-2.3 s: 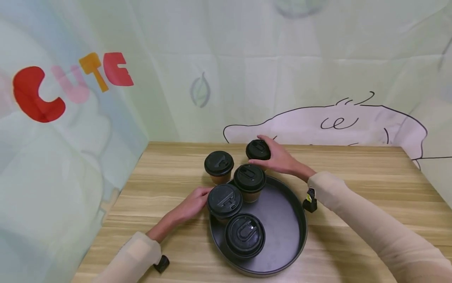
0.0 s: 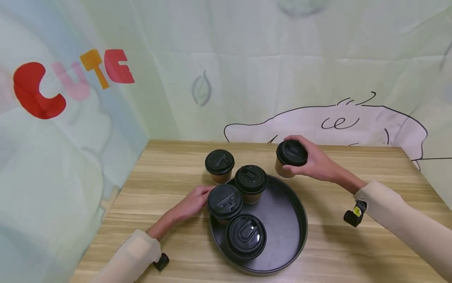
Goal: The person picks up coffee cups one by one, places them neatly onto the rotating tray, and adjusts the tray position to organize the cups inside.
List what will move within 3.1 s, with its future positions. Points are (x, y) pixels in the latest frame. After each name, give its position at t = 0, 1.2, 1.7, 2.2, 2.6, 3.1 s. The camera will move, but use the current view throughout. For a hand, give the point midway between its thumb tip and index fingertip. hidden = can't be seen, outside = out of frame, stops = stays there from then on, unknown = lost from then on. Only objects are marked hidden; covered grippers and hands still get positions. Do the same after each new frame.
brown coffee cup with black lid: (290, 158) (284, 222) (283, 229) stops
right hand: (275, 153) (266, 218) (265, 226) (265, 229) (275, 190) (267, 176)

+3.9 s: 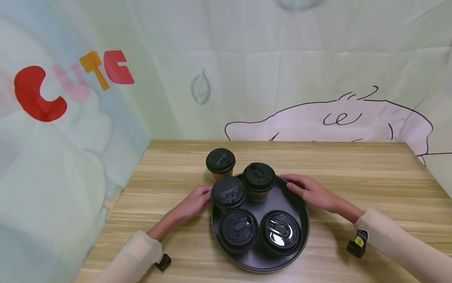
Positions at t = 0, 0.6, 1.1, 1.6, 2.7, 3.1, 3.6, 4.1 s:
brown coffee cup with black lid: (280, 233) (274, 237) (275, 236) (267, 239) (256, 238) (245, 234) (245, 235) (237, 230)
brown coffee cup with black lid: (259, 182) (265, 182) (265, 182) (271, 184) (279, 189) (286, 197) (286, 197) (289, 204)
brown coffee cup with black lid: (229, 195) (232, 189) (232, 189) (236, 185) (245, 182) (255, 180) (255, 179) (263, 180)
brown coffee cup with black lid: (239, 231) (234, 226) (234, 226) (230, 220) (228, 210) (230, 200) (230, 199) (233, 192)
right hand: (272, 179) (277, 181) (266, 177) (274, 182) (274, 179) (285, 188) (270, 178) (280, 182)

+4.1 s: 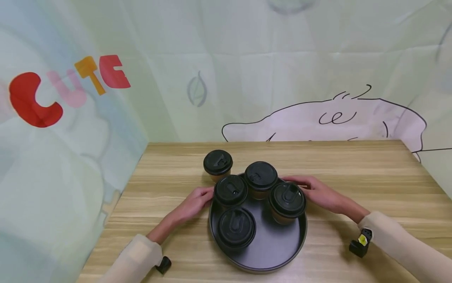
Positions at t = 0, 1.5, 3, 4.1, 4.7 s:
brown coffee cup with black lid: (236, 230) (230, 219) (231, 212) stops
brown coffee cup with black lid: (218, 166) (218, 166) (219, 163) (204, 172) (253, 229)
brown coffee cup with black lid: (287, 204) (289, 217) stops
brown coffee cup with black lid: (261, 180) (273, 184) stops
brown coffee cup with black lid: (231, 193) (241, 185) stops
left hand: (210, 193) (212, 187) (214, 159) (196, 166) (248, 223)
right hand: (277, 182) (283, 189) stops

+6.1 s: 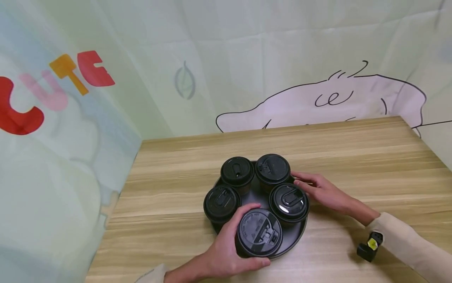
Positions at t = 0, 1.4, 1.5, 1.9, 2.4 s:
left hand: (255, 228) (254, 229) (253, 229) (247, 230) (232, 231)

